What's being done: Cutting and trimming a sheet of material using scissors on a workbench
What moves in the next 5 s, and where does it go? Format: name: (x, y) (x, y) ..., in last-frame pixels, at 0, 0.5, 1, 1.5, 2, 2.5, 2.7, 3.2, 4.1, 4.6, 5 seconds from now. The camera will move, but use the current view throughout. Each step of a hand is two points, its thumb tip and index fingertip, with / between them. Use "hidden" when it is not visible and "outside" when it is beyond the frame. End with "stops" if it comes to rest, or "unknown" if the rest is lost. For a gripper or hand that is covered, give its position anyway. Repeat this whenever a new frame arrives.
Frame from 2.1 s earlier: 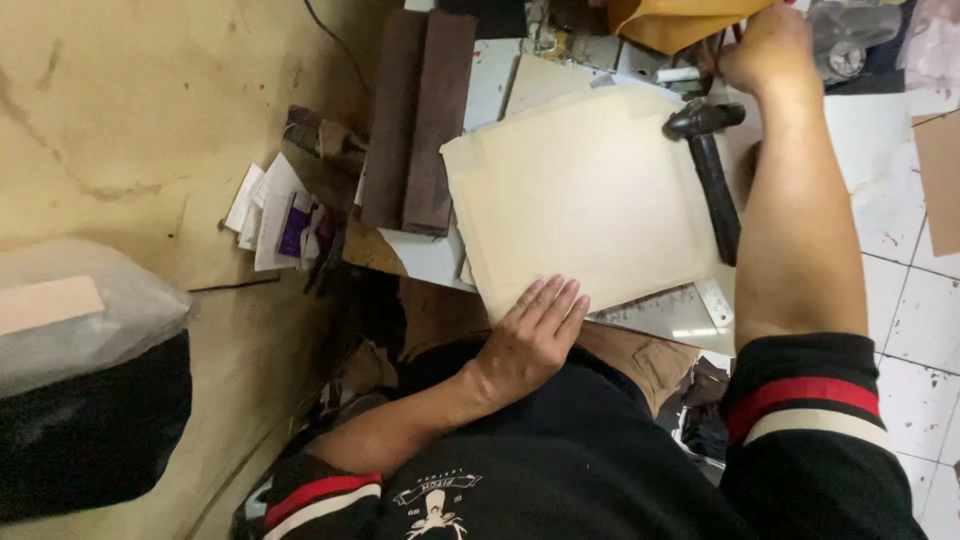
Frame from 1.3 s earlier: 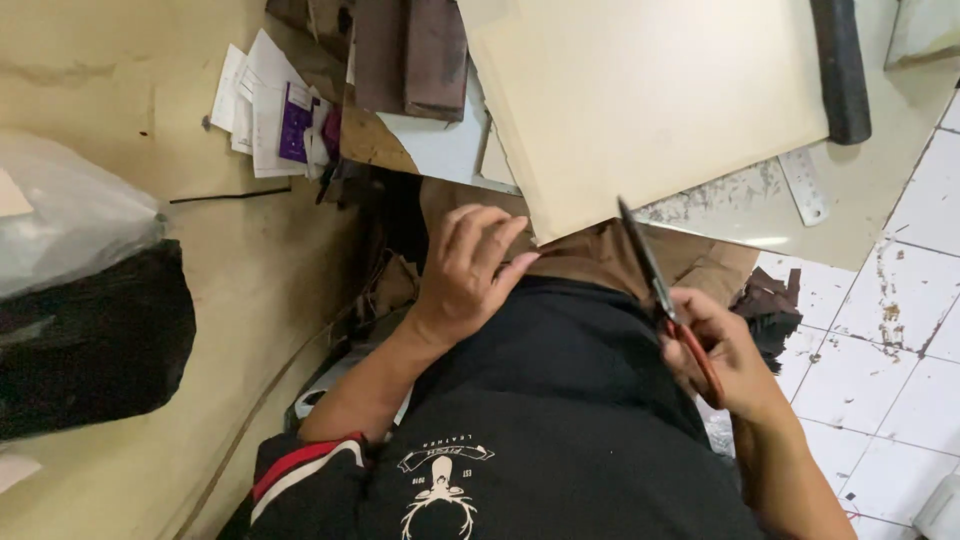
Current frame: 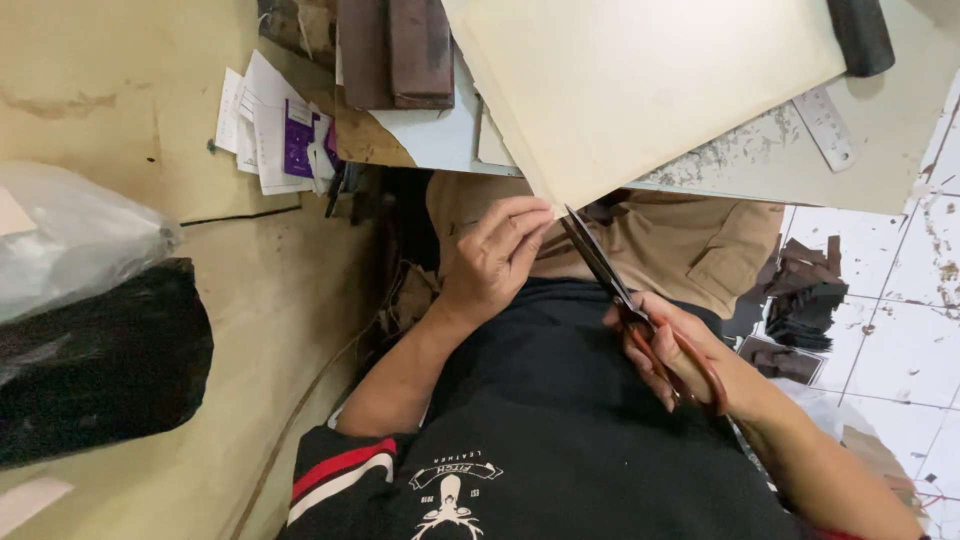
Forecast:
red-handled scissors: (633, 314) (634, 315) (628, 318) (645, 321) (622, 309) (617, 311) (617, 310) (617, 303) (608, 295) (605, 285) (600, 275)
cream sheet of material: (638, 63) (643, 73) (645, 79) (640, 83) (640, 79) (641, 78) (641, 79) (640, 74) (642, 64) (646, 57) (646, 49)
left hand: (550, 226)/(558, 214) (551, 225)/(556, 217) (551, 224)/(555, 218) (544, 224)/(548, 221) (545, 223)/(545, 223) (546, 222)/(548, 223) (547, 223)/(547, 223) (547, 222)/(546, 224) (535, 221)/(538, 220) stops
right hand: (656, 325)/(607, 335) (666, 326)/(607, 332) (644, 332)/(604, 334) (695, 334)/(611, 336) (662, 314)/(601, 331) (654, 310)/(593, 327) (651, 311)/(591, 326) (646, 299)/(597, 320) (628, 297)/(589, 316) (622, 286)/(586, 305) (615, 281)/(583, 292)

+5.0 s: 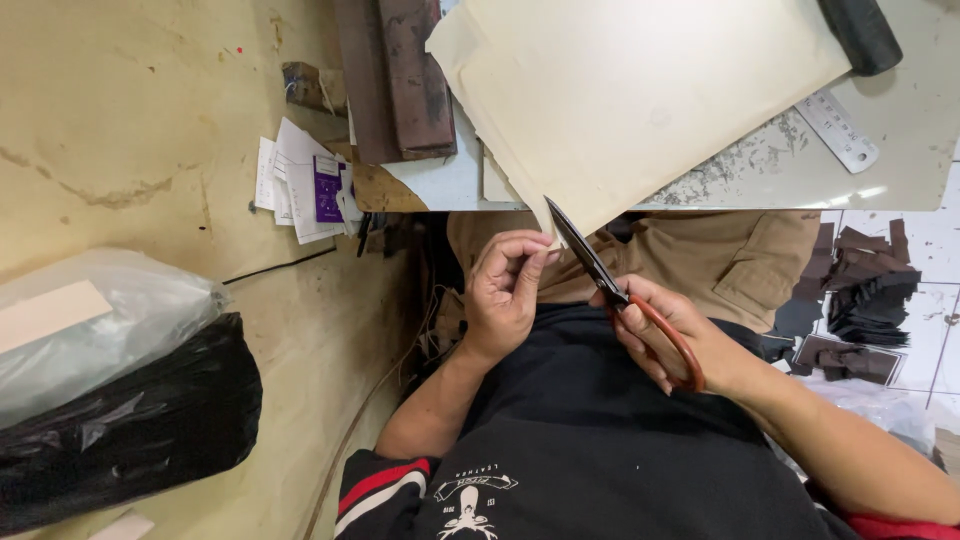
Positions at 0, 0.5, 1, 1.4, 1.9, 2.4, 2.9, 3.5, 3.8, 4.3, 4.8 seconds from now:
red-handled scissors: (614, 297) (610, 283) (629, 293) (620, 286) (603, 265) (598, 262) (591, 251) (582, 238) (576, 229) (570, 220) (562, 204)
cream sheet of material: (633, 78) (633, 68) (615, 73) (617, 79) (618, 61) (614, 57) (612, 47) (610, 40) (607, 33) (602, 26) (603, 21)
left hand: (539, 249)/(544, 248) (541, 245)/(545, 246) (471, 212)/(474, 210) (542, 203)/(527, 180) (532, 193)/(527, 183) (529, 190)/(526, 187) (526, 185)/(522, 184) (520, 183)/(518, 182) (520, 179)/(516, 177) (507, 179)/(519, 174) (505, 181)/(518, 179)
right hand: (628, 303)/(599, 314) (621, 290)/(592, 300) (667, 303)/(606, 318) (649, 292)/(601, 305) (616, 279)/(580, 287) (606, 285)/(584, 289) (600, 268)/(569, 273) (589, 254)/(561, 259) (582, 250)/(557, 255) (573, 236)/(552, 237) (562, 222)/(546, 229)

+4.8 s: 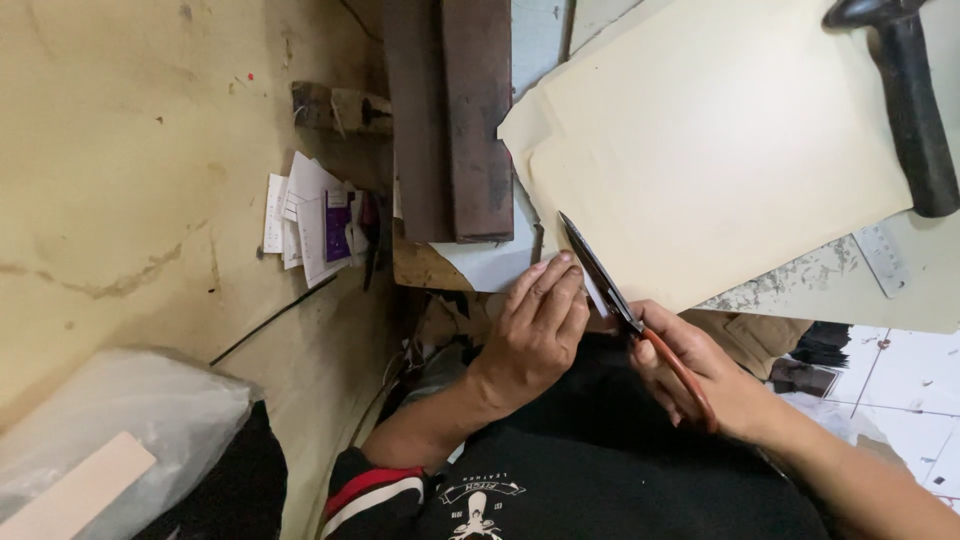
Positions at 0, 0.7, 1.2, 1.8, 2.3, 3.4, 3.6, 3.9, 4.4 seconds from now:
red-handled scissors: (627, 318) (619, 302) (608, 293) (605, 287) (598, 274) (692, 321) (690, 327) (689, 323) (718, 321)
cream sheet of material: (701, 154) (701, 148) (712, 145) (711, 146) (711, 144) (703, 171) (714, 168) (722, 159) (632, 185)
left hand: (576, 298)/(583, 288) (583, 294)/(581, 285) (585, 293)/(580, 288) (586, 295)/(579, 292) (583, 297)/(570, 304) (416, 160)/(440, 122) (511, 138)/(519, 89) (582, 78)/(558, 54) (501, 186)/(486, 169)
right hand: (630, 343)/(604, 336) (627, 328)/(595, 325) (618, 319)/(590, 318) (609, 309)/(584, 313) (598, 289)/(585, 311) (664, 365)/(666, 322) (652, 360)/(662, 322) (647, 355)/(667, 322) (668, 350)/(700, 312)

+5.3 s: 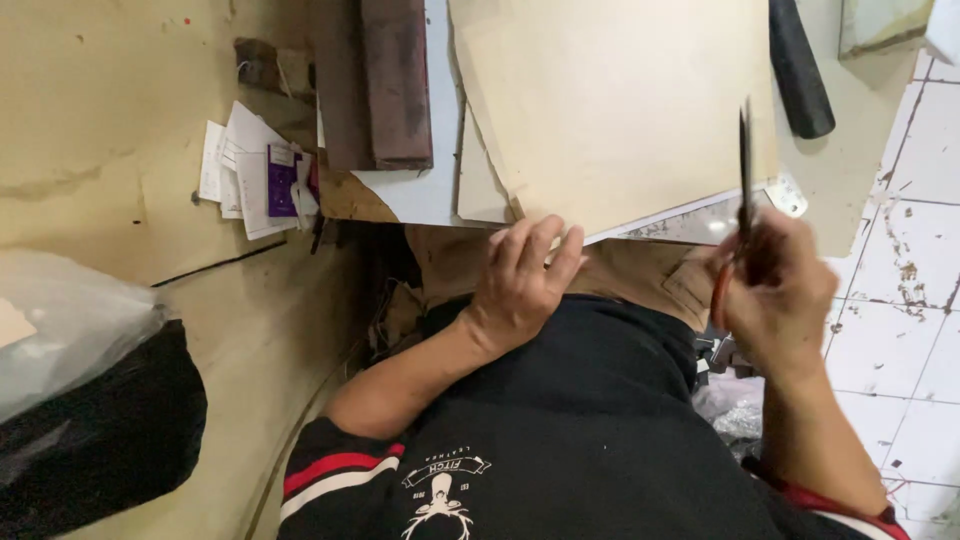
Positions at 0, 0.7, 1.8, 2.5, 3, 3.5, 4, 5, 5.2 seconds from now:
red-handled scissors: (746, 233) (639, 332) (624, 323) (619, 315) (615, 312) (619, 308) (636, 308) stops
left hand: (589, 254)/(579, 227) (578, 255)/(571, 241) (571, 251)/(571, 246) (570, 253)/(568, 249) (568, 254)/(565, 252) (564, 253)/(561, 253) (558, 255)/(553, 255) stops
right hand: (698, 247)/(740, 218) (652, 341)/(626, 364) (621, 342)/(602, 348) (613, 341)/(598, 338) (614, 334)/(602, 332) (615, 339)/(608, 341) (654, 309)/(618, 339) (631, 323)/(613, 330) (639, 316)/(615, 332)

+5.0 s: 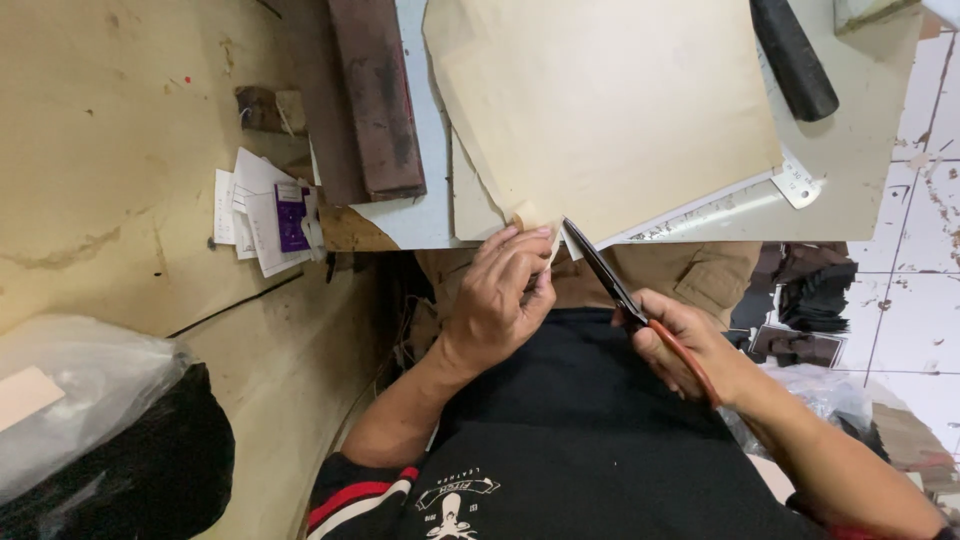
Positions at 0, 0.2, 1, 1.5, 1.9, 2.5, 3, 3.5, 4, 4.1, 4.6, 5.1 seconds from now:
red-handled scissors: (634, 316) (636, 316) (639, 312) (704, 277) (706, 289) (703, 336) (644, 273) (763, 258) (872, 341) (952, 393) (928, 304) (636, 123)
cream sheet of material: (603, 102) (605, 99) (602, 97) (591, 101) (604, 94) (495, 179) (565, 142) (536, 137) (562, 172) (572, 169) (606, 173) (606, 174)
steel ruler: (794, 181) (794, 181) (794, 181) (794, 181) (794, 181) (794, 181) (794, 181) (645, 261) (724, 312) (777, 335) (730, 167) outside
left hand: (547, 271)/(545, 273) (548, 271)/(545, 274) (547, 272)/(542, 274) (486, 183)/(445, 139) (518, 158)/(467, 118) (402, 174)/(411, 125) (457, 128)/(451, 72) (429, 114)/(426, 51) (466, 128)/(471, 69) (474, 119)/(485, 62) (520, 131)/(503, 37) (543, 8)/(550, 18)
right hand: (635, 332)/(619, 340) (641, 325)/(621, 341) (638, 326)/(624, 339) (717, 289)/(679, 302) (710, 298)/(678, 302) (710, 373)/(697, 365) (588, 316)/(616, 289) (687, 311)/(725, 259) (799, 374)/(805, 359) (877, 411)/(882, 399) (818, 313)/(867, 305) (568, 159)/(591, 129)

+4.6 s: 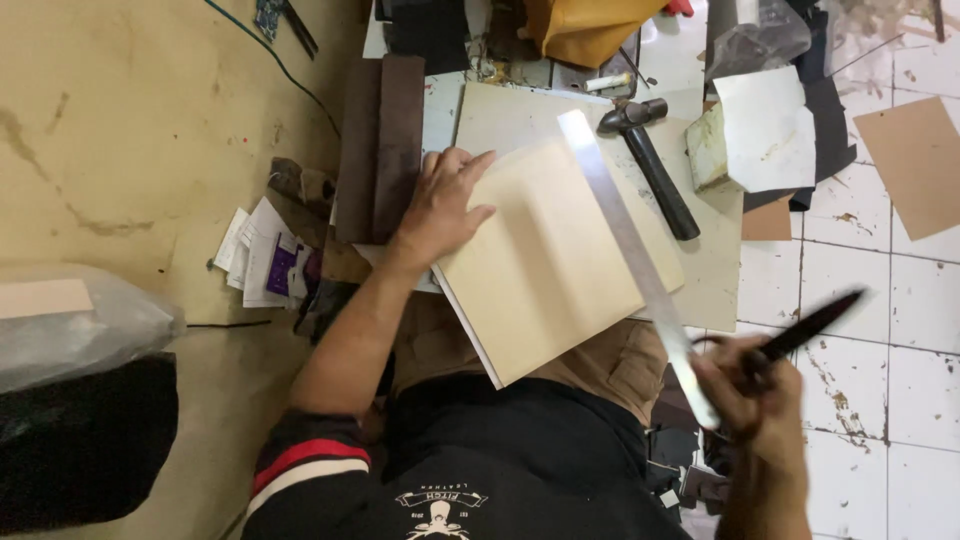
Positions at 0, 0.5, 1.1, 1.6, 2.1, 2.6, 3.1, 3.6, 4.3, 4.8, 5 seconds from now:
red-handled scissors: (762, 357) (570, 202) (607, 253) (594, 300) (560, 300) (542, 303) (549, 299) (559, 283) (527, 280) stops
cream sheet of material: (552, 258) (551, 253) (551, 253) (551, 253) (557, 238) (569, 244) (574, 249) (575, 227) (558, 221) (568, 224) (570, 221)
steel ruler: (638, 266) (503, 98) outside hidden hidden hidden hidden hidden hidden hidden hidden
left hand: (494, 211)/(491, 150) (520, 136)/(523, 144) (498, 20)/(504, 23) (488, 178)/(493, 132) (461, 286)/(438, 267) (474, 221)/(468, 204) (440, 233)/(454, 218) (461, 217)/(455, 204) (437, 211)/(447, 199) (466, 213)/(463, 216) (467, 215)/(466, 216)
right hand: (697, 365)/(727, 358) (526, 218)/(542, 203) (571, 270)/(578, 253) (571, 322)/(561, 293) (548, 310)/(531, 291) (524, 319)/(513, 298) (532, 317)/(520, 296) (564, 295)/(532, 279) (556, 265)/(510, 299) stops

